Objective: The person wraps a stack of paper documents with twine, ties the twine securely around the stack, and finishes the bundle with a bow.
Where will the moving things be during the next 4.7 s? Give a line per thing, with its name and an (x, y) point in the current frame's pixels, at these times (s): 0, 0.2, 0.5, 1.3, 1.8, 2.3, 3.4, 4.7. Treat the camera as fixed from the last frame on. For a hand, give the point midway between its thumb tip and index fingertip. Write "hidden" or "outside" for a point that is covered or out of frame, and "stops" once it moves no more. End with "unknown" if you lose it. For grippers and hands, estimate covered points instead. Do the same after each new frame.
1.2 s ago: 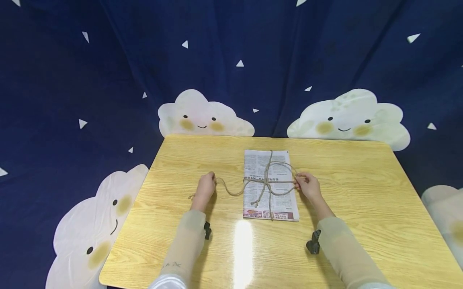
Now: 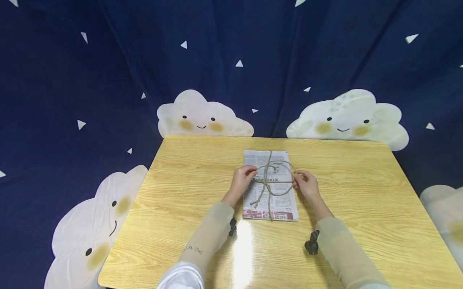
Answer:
left hand: (259, 170) (265, 170) (269, 170) (262, 182) (261, 193) (255, 189) (218, 179) (254, 182)
right hand: (296, 174) (296, 175) (293, 178) (294, 172) (289, 174) (300, 177) (335, 188) (283, 189)

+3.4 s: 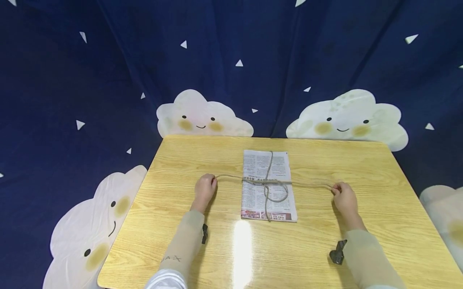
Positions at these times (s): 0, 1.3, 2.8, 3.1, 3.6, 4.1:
stack of folded newspapers: (268, 185) (268, 185) (277, 184) stops
brown jute twine: (268, 183) (267, 185) (275, 182) (276, 183) stops
left hand: (218, 179) (254, 183) (228, 174) (226, 177) (240, 179) (263, 184)
right hand: (335, 188) (283, 189) (315, 181) (318, 184) (310, 185) (291, 188)

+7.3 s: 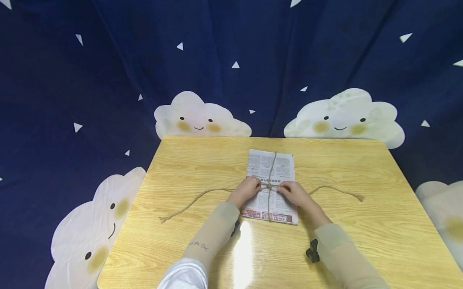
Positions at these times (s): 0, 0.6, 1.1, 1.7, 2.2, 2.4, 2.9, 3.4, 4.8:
left hand: (262, 188) (257, 182) (255, 183) (241, 184) (253, 168) (260, 166) (269, 168) (270, 175) (267, 178)
right hand: (280, 188) (287, 190) (286, 189) (286, 190) (286, 190) (286, 190) (286, 190) (286, 191) (309, 189)

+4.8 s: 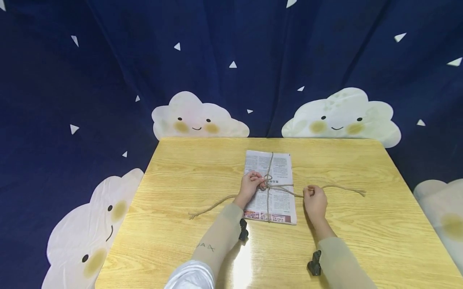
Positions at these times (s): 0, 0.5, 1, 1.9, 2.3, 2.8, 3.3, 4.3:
right hand: (308, 188) (332, 188) (326, 185) (281, 179) (285, 179) (296, 192) (283, 177) (282, 182)

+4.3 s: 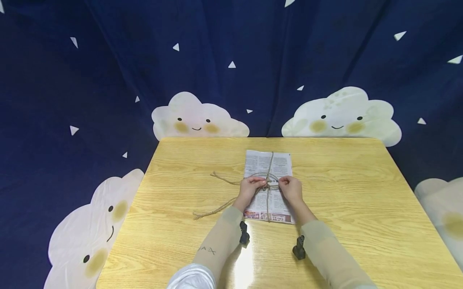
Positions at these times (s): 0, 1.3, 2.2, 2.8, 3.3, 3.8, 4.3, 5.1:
left hand: (267, 180) (276, 184) (249, 178) (246, 170) (252, 160) (254, 168) (258, 179) (267, 192)

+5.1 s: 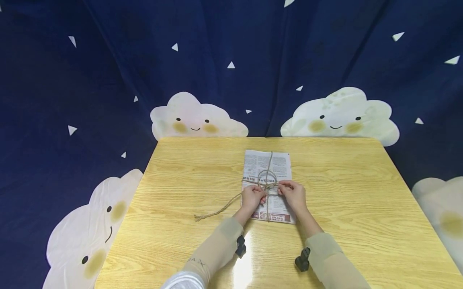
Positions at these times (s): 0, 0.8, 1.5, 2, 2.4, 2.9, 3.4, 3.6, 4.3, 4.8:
left hand: (267, 191) (260, 177) (261, 181) (266, 188) (267, 188) (265, 179) (268, 184) (268, 183) (269, 185) (278, 189)
right hand: (281, 184) (280, 186) (280, 185) (281, 184) (281, 184) (281, 184) (281, 183) (280, 184) (270, 211) (269, 215)

